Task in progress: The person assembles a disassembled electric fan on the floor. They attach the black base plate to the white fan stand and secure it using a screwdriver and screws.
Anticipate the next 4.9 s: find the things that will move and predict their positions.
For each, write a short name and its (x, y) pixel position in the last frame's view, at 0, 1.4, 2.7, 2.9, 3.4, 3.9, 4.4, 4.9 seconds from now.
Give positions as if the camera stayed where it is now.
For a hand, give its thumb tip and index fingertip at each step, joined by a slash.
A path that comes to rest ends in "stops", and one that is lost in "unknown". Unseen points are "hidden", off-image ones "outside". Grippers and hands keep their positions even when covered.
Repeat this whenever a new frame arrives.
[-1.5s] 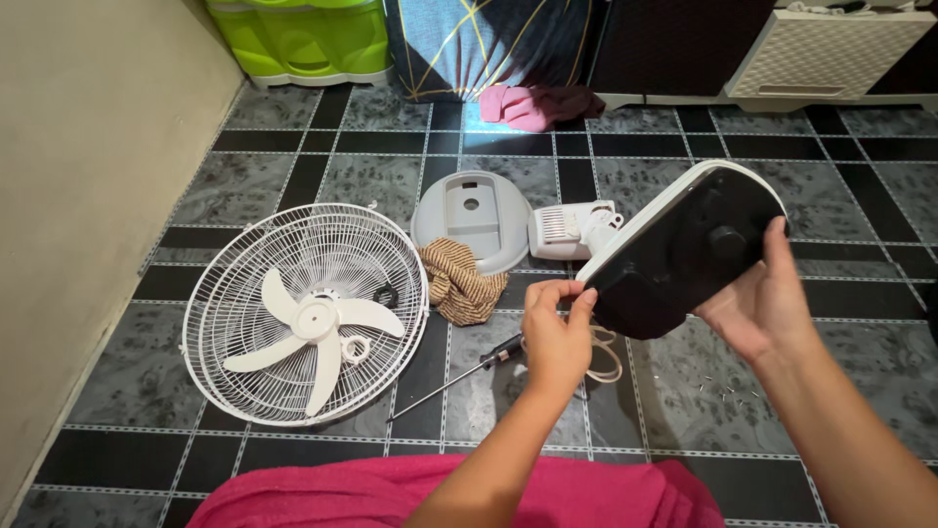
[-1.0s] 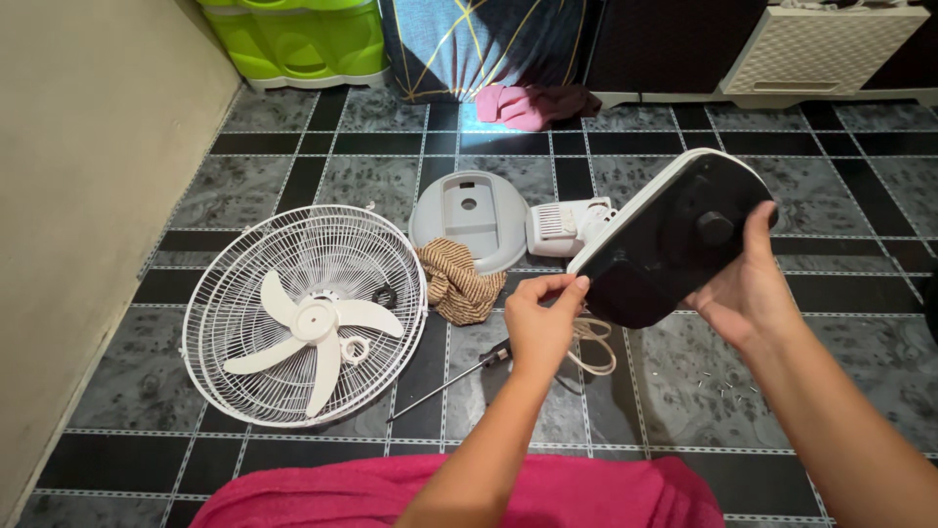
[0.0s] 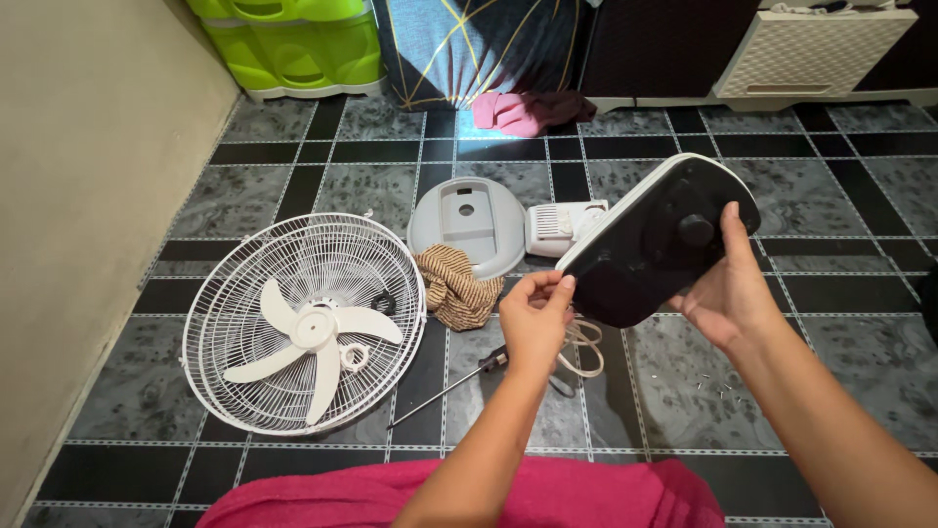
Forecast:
black base plate: (658, 243) (625, 243) (576, 209) (616, 266) (623, 256) (636, 248) (624, 251) (589, 224)
white fan stand with motor: (589, 229) (615, 300) (641, 238) (659, 188) (693, 257) (676, 267) (696, 239) (711, 214)
left hand: (568, 280)/(564, 279) (528, 262)/(528, 262) (520, 276)/(530, 263) (515, 219)/(519, 212) (717, 223)/(723, 216) (722, 213)/(730, 207) (716, 218)/(728, 212) (729, 211)/(735, 149)
right hand: (736, 204)/(678, 206) (732, 212)/(656, 218) (739, 204)/(671, 206) (737, 193)/(661, 202) (750, 197)/(682, 193) (768, 199)/(679, 193) (651, 246)/(685, 191) (644, 245)/(689, 190)

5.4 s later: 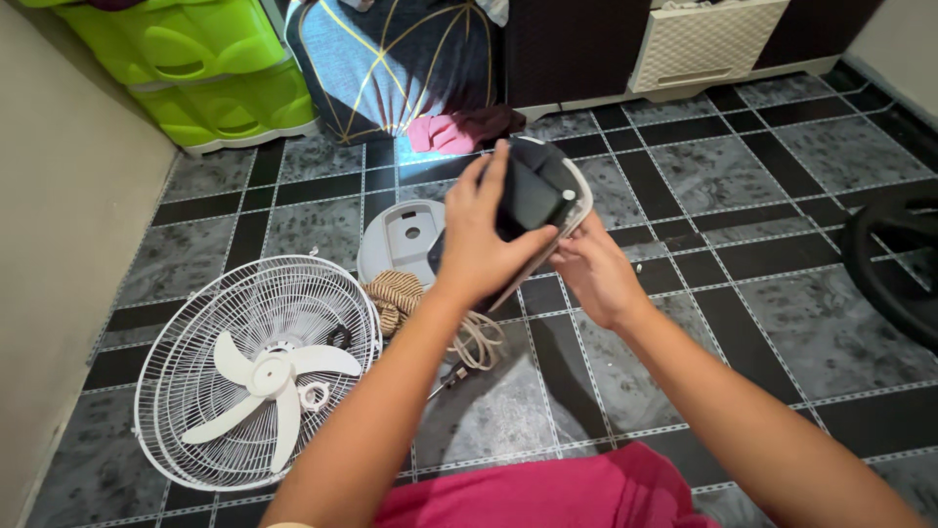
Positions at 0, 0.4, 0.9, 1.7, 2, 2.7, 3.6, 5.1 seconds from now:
black base plate: (525, 202) (519, 190) (490, 158) (491, 156) (493, 156) (508, 155) (534, 206) (516, 221)
white fan stand with motor: (550, 246) (532, 255) (503, 224) (501, 221) (503, 221) (508, 223) (525, 271) (528, 284)
black-handled screwdriver: (444, 384) (444, 384) (444, 384) (444, 384) (444, 384) (444, 384) (444, 384) (542, 386)
small silver screw: (569, 194) (565, 184) (553, 127) (550, 120) (551, 122) (557, 139) (594, 185) (589, 192)
left hand: (550, 238)/(499, 142) (543, 228)/(504, 126) (518, 159)/(507, 71) (514, 154)/(517, 66) (515, 156)/(516, 67) (527, 179)/(525, 79) (534, 234)/(532, 131) (535, 413)/(541, 379)
right hand: (563, 239)/(552, 192) (561, 212)/(546, 190) (550, 163)/(530, 151) (545, 148)/(525, 139) (543, 148)/(523, 140) (546, 154)/(533, 161) (575, 206)/(568, 191) (570, 217)/(571, 191)

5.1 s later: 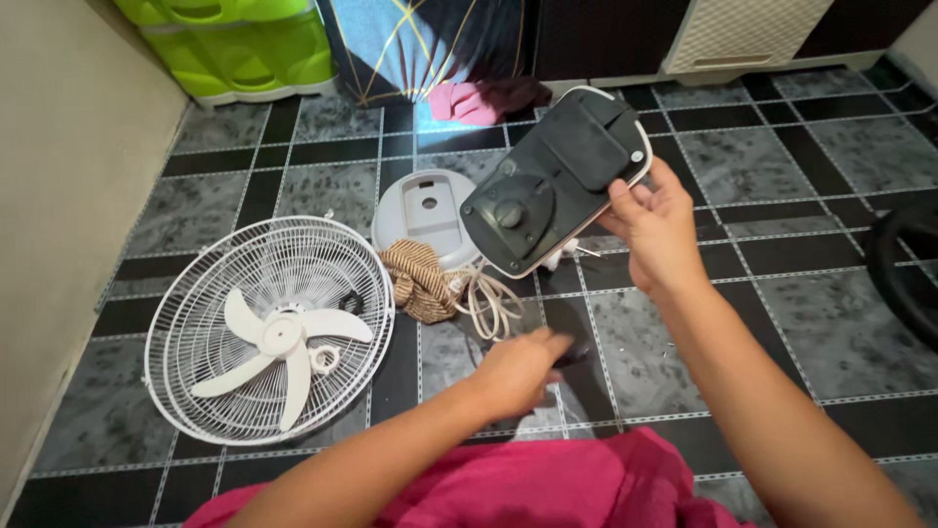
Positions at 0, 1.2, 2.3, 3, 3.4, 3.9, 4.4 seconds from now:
black base plate: (554, 182) (589, 157) (572, 159) (584, 184) (565, 166) (552, 181) (549, 178)
white fan stand with motor: (560, 249) (587, 226) (582, 228) (579, 226) (580, 225) (576, 228) (571, 232)
black-handled screwdriver: (564, 355) outside outside outside (823, 17) hidden hidden
small silver screw: (636, 155) (754, 97) (750, 94) (748, 102) (747, 105) (747, 116) (711, 126)
left hand: (554, 381)/(561, 348) outside outside outside (668, 32)/(688, 23) (714, 42)/(738, 8) (652, 45)/outside
right hand: (613, 182)/(616, 154) (631, 155)/(662, 126) (631, 154)/(661, 126) (634, 148)/(662, 121) (632, 152)/(667, 111) (628, 157)/(644, 115) (619, 162)/(636, 120)

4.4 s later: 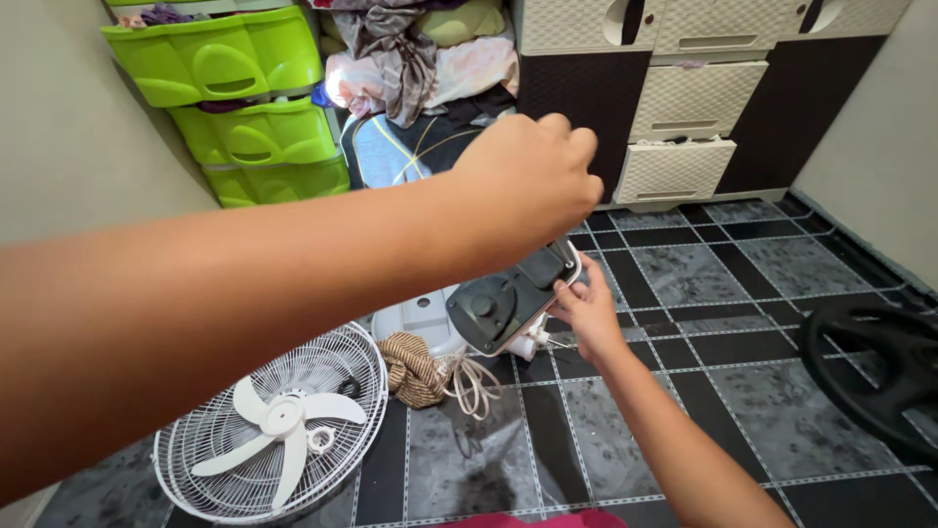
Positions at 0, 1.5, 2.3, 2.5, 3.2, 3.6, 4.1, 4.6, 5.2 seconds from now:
black base plate: (509, 296) (547, 275) (557, 266) (535, 286) (484, 275) (542, 297) (540, 294) (525, 296) (525, 286)
black-handled screwdriver: hidden (548, 210) (537, 155) (560, 199) (542, 153) (535, 143) hidden hidden (570, 173)
small silver screw: (569, 264) (573, 258) (574, 247) (579, 248) hidden hidden (574, 250) (579, 253) (582, 254)
left hand: (532, 225)/(543, 202) (567, 146)/(562, 161) (499, 101)/(554, 135) (546, 122)/(573, 173) (593, 119)/(589, 140) (581, 108)/(572, 131) (571, 73)/(595, 114) (661, 105)/(666, 134) (592, 65)/(584, 125)

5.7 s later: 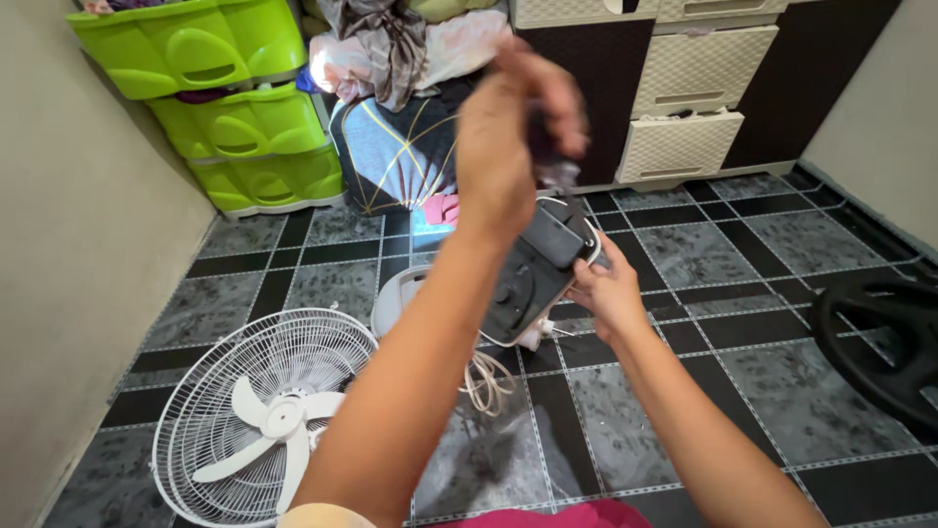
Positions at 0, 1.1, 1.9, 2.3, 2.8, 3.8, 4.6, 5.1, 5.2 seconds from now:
black base plate: (532, 271) (486, 272) (537, 271) (543, 275) (481, 268) (553, 265) (525, 291) stops
black-handled screwdriver: (554, 164) hidden (549, 146) (585, 154) (553, 150) (491, 141) (561, 212) (536, 210) (532, 216)
left hand: (504, 57)/(553, 118) (556, 87)/(574, 99) (516, 50)/(550, 67) (581, 61)/(587, 76) (609, 76)/(629, 94) (527, 92)/(534, 103) (584, 123)/(594, 159) (519, 144)/(548, 186) (527, 161)/(545, 212)

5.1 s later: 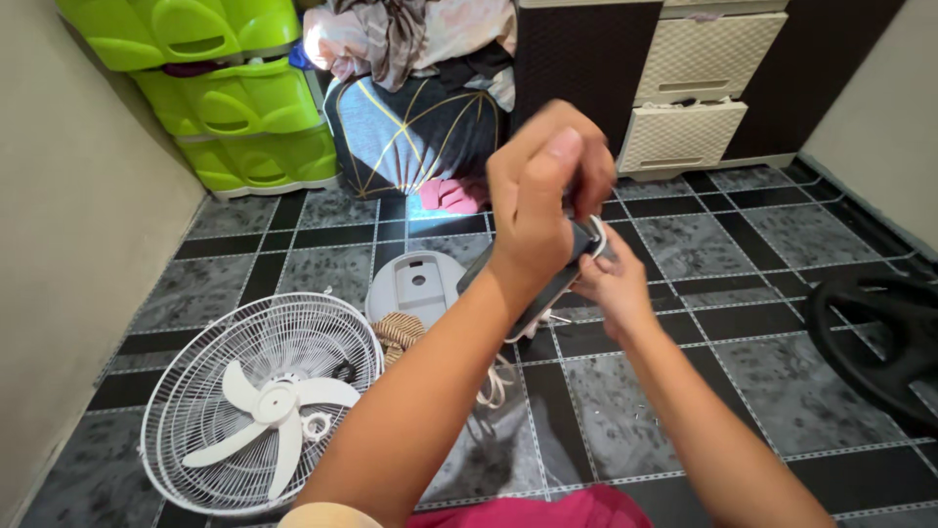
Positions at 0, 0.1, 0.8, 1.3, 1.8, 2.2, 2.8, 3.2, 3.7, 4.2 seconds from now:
black base plate: (554, 282) (548, 280) (552, 277) (560, 300) (568, 330) (556, 366) (570, 373) (604, 358) stops
white fan stand with motor: (538, 320) (536, 321) (574, 321) (501, 301) (537, 304) (533, 316) (542, 324) (559, 317) stops
black-handled screwdriver: (575, 198) (570, 204) (498, 272) (494, 331) (517, 369) (520, 370) (524, 371) (578, 359) (582, 405) (540, 417)
small silver screw: hidden hidden (620, 238) (635, 269) (631, 310) hidden hidden hidden hidden hidden
left hand: (562, 128)/(587, 174) (569, 146)/(582, 201) (531, 260)/(518, 242) (529, 320)/(511, 288) (543, 361)/(520, 334) (529, 398)/(513, 373) (532, 379)/(531, 354) (613, 356)/(611, 355) (611, 393)/(602, 392) (547, 411)/(534, 410)
right hand: (580, 258)/(591, 223) (582, 257)/(591, 223) (609, 258)/(598, 256) (625, 289)/(613, 279) (624, 326)/(616, 313) (601, 372)/(600, 353) (610, 398)/(607, 380) (683, 424)/(686, 416) (649, 426)/(662, 424) (656, 427)/(658, 423)

